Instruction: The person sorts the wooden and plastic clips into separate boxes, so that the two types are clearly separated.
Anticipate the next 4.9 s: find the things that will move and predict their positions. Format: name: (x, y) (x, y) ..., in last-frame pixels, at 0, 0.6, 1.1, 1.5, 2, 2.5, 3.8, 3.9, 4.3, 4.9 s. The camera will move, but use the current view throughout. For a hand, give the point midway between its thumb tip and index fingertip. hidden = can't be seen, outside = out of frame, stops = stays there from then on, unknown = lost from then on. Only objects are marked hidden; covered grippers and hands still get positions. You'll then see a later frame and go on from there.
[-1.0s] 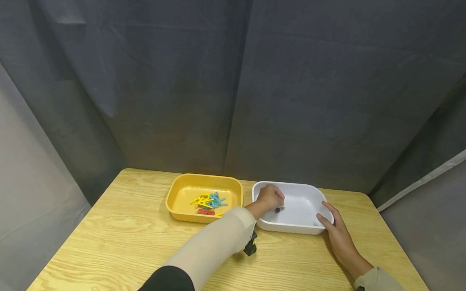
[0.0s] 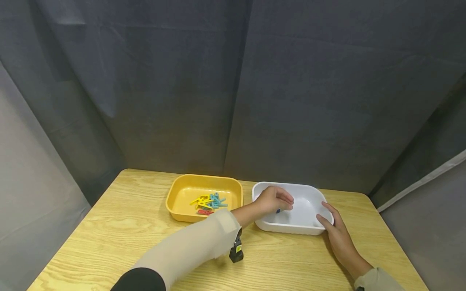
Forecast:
wooden clip with light blue heart: hidden hidden hidden hidden hidden hidden (281, 281) (282, 277) (285, 255) (285, 215)
left hand: (298, 203) (303, 218) (302, 241) (297, 267) (291, 286) outside (290, 282) (291, 279) (295, 256) (294, 218)

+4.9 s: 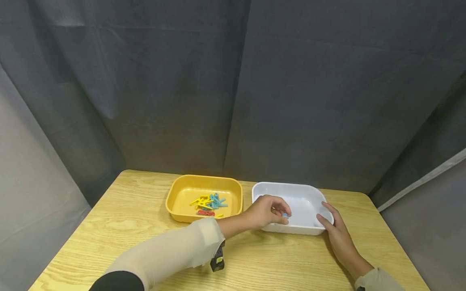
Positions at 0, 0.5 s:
wooden clip with light blue heart: (285, 215) (281, 202)
left hand: (294, 218) (291, 203)

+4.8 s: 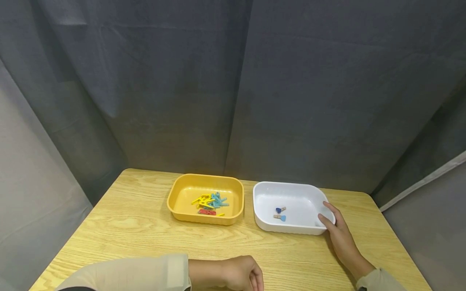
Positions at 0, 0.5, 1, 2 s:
wooden clip with medium blue heart: hidden (269, 275) (279, 231) (288, 199)
left hand: outside (274, 263) (282, 223) (288, 193)

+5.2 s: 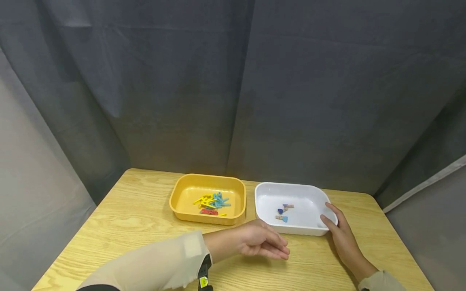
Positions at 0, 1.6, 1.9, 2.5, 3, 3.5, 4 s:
wooden clip with green heart: hidden hidden hidden hidden hidden (262, 276) (272, 234)

